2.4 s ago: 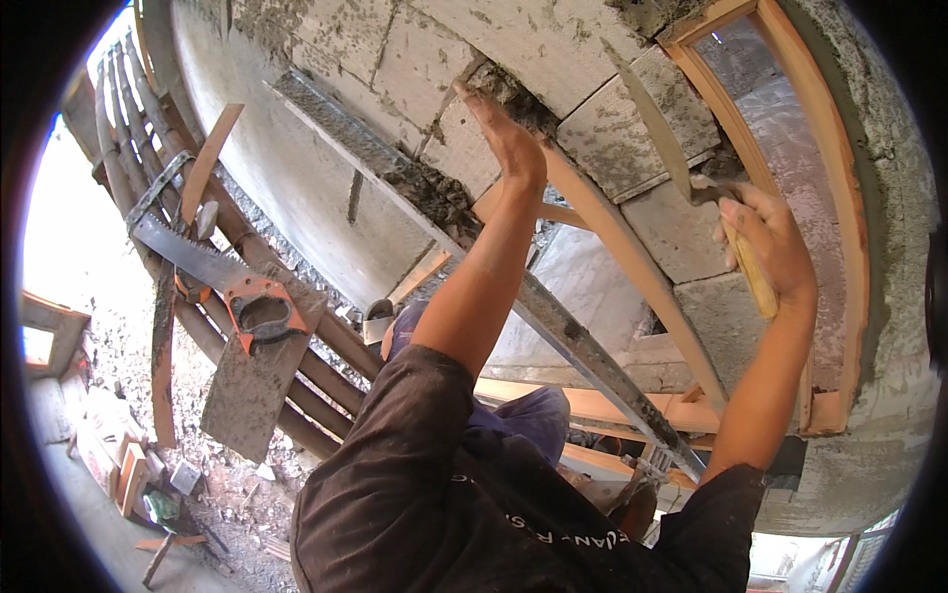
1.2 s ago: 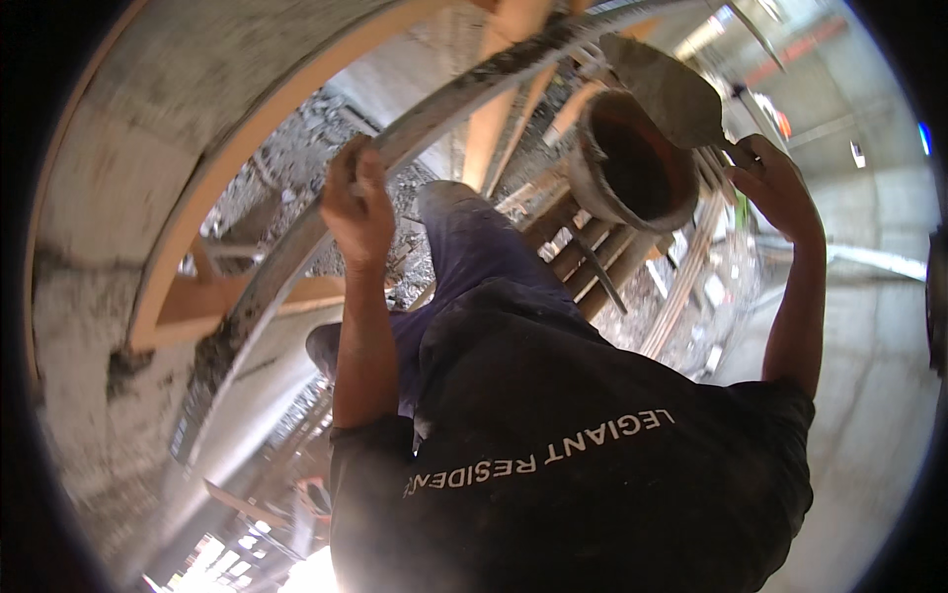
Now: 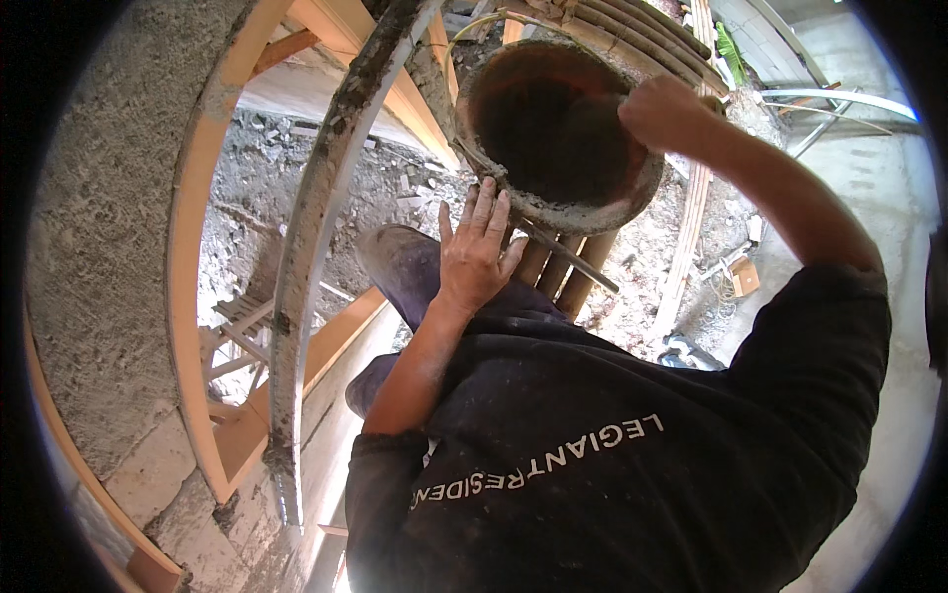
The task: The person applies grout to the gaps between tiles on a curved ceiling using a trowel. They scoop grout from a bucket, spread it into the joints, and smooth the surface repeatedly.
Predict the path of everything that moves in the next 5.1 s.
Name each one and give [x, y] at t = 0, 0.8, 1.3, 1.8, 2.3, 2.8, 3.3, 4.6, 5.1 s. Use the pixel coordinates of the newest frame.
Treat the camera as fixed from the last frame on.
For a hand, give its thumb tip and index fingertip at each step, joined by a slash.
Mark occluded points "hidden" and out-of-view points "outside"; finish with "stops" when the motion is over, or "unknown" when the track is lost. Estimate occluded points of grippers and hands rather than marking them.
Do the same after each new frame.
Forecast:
steel trowel with wooden handle: [604, 122] [609, 193] [582, 143] [597, 175] [600, 124] [211, 402] [212, 500] [205, 530] [207, 521]
left hand: [521, 242]/[503, 193] [523, 245]/[505, 198] [520, 239]/[502, 191] [524, 238]/[508, 190] [430, 266]/[405, 234] [263, 502]/[239, 476] [246, 510]/[217, 490] [243, 525]/[224, 489] [243, 521]/[225, 484]
right hand: [647, 129]/[648, 128] [652, 195]/[671, 202] [626, 147]/[634, 144] [633, 186]/[647, 174] [679, 150]/[686, 147] [218, 401]/[192, 375] [200, 505]/[193, 492] [205, 533]/[184, 523] [209, 528]/[187, 502]

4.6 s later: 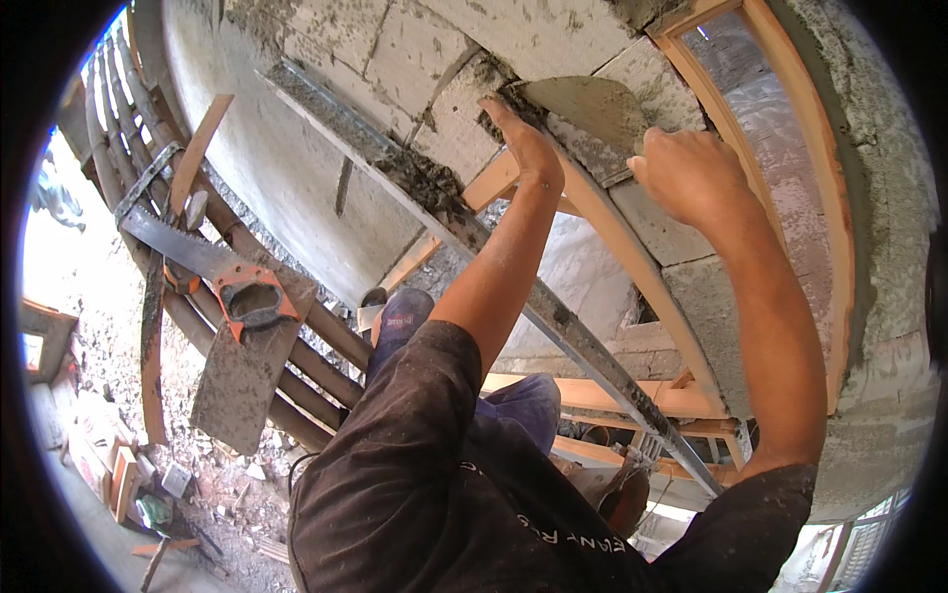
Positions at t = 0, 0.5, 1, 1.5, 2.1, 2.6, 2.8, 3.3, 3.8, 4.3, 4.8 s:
steel trowel with wooden handle: [610, 127] [603, 137] [597, 128] [605, 156] [590, 137] [653, 202] [660, 262] [640, 338] [654, 532] [605, 522] [593, 516]
left hand: [481, 99]/[485, 98] [477, 100]/[482, 100] [475, 99]/[482, 98] [461, 104]/[476, 97] [464, 103]/[481, 97] [424, 96]/[452, 74] [374, 59]/[382, 35] [391, 71]/[381, 56] [573, 265]/[566, 253] [577, 497]/[603, 488] [572, 498]/[599, 488]
right hand: [639, 160]/[665, 161] [641, 181]/[657, 191] [619, 175]/[643, 181] [630, 216]/[648, 217] [613, 186]/[627, 199] [661, 266]/[666, 264] [661, 330]/[662, 319] [635, 403]/[639, 391] [647, 561]/[651, 559] [610, 534]/[609, 535] [608, 542]/[607, 542]

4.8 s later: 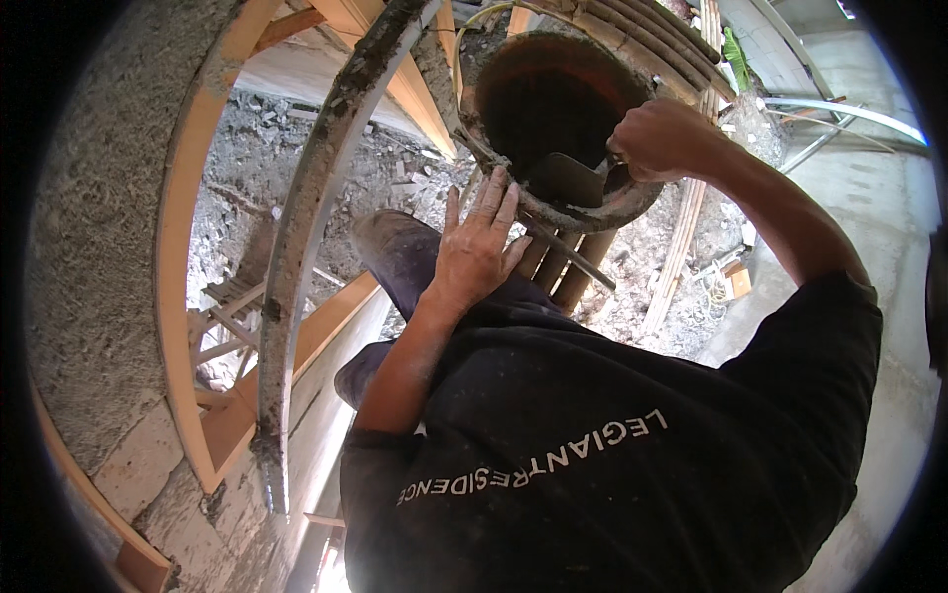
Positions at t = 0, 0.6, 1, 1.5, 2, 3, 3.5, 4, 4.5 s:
steel trowel with wooden handle: [578, 178] [612, 152] [560, 92] [216, 472] [223, 504] [208, 499] [211, 519] [211, 516] [217, 520]
left hand: [524, 240]/[513, 186] [505, 238]/[486, 183] [360, 299]/[331, 288] [243, 471]/[244, 477] [221, 474]/[221, 494] [211, 488]/[210, 493] [216, 506]/[209, 491] [221, 517]/[204, 496] [225, 521]/[203, 492]
right hand: [646, 157]/[646, 153] [675, 182]/[656, 154] [634, 161]/[613, 99] [248, 467]/[230, 448] [245, 506]/[242, 489] [215, 502]/[220, 481] [225, 521]/[223, 499] [224, 517]/[221, 497] [231, 522]/[227, 500]

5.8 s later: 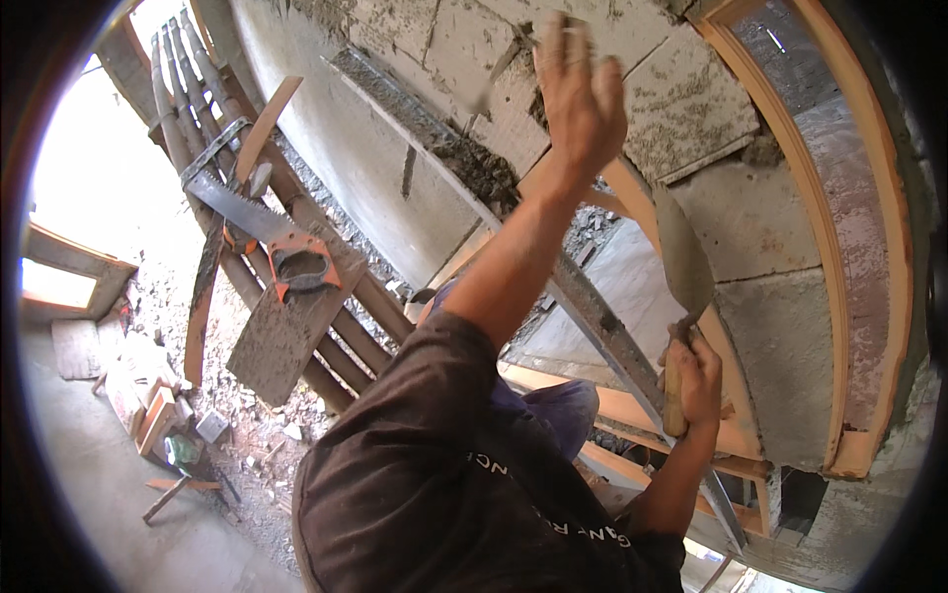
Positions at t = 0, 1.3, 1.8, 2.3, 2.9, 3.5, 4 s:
steel trowel with wooden handle: [686, 279] [636, 426] [625, 547] [626, 535] [607, 536] stops
left hand: [606, 75]/[572, 43] [494, 213]/[483, 204] [495, 192]/[488, 170] [546, 233]/[535, 206] [567, 264]/[564, 242] [704, 333]/[713, 314] [684, 350]/[692, 332]
right hand: [676, 343]/[667, 338] [611, 481]/[622, 471] [611, 577]/[616, 577] [656, 551]/[655, 547] [665, 533]/[666, 533] [663, 545]/[664, 548] [669, 541]/[677, 539]

